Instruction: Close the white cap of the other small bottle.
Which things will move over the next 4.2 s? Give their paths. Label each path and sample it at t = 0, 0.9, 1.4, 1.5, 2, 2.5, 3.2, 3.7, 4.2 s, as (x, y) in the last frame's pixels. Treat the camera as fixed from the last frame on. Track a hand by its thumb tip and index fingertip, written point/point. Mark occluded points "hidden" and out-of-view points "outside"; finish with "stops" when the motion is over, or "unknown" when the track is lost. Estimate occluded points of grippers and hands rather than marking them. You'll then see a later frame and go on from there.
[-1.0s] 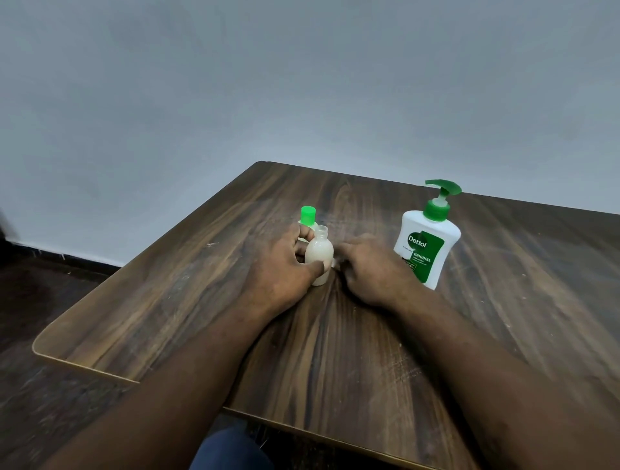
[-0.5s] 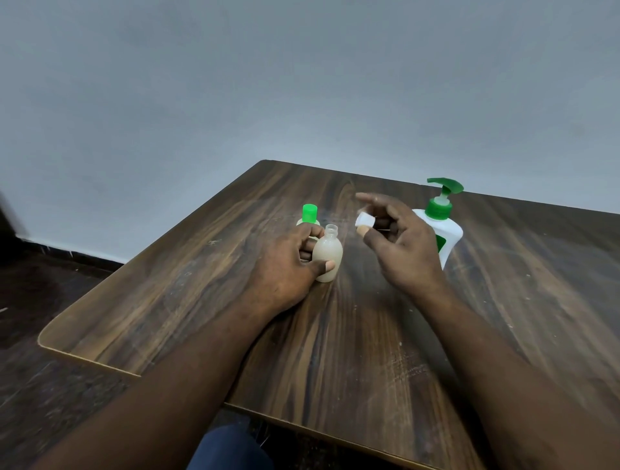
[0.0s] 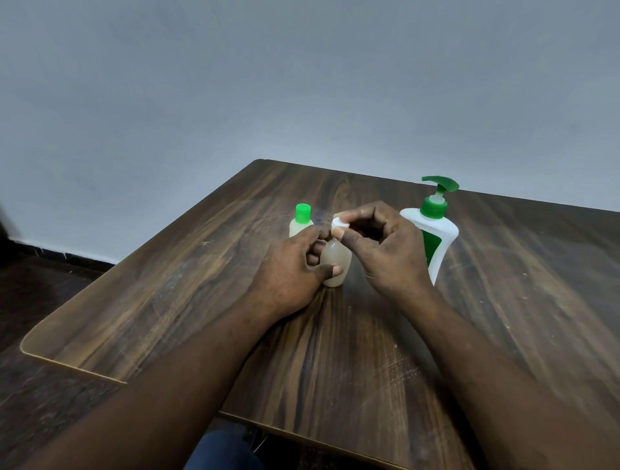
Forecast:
small translucent bottle: (335, 262) (336, 263) (336, 262) (336, 261) (336, 261) (339, 261) (342, 257) (351, 250) (349, 246)
white bottle cap: (340, 226) (342, 229) (343, 229) (341, 229) (341, 229) (345, 229) (350, 226) (355, 219) (354, 218)
left hand: (341, 266)/(335, 241) (342, 266)/(338, 240) (342, 266)/(339, 238) (342, 265)/(340, 237) (340, 264)/(340, 235) (345, 261)/(341, 242) (338, 257)/(342, 238) (341, 246)/(345, 239) (343, 245)/(337, 227)
right hand: (338, 230)/(344, 221) (339, 231)/(346, 225) (342, 233)/(346, 227) (344, 234)/(344, 227) (338, 233)/(341, 224) (339, 233)/(345, 228) (343, 232)/(342, 211) (347, 229)/(354, 208) (345, 245)/(355, 221)

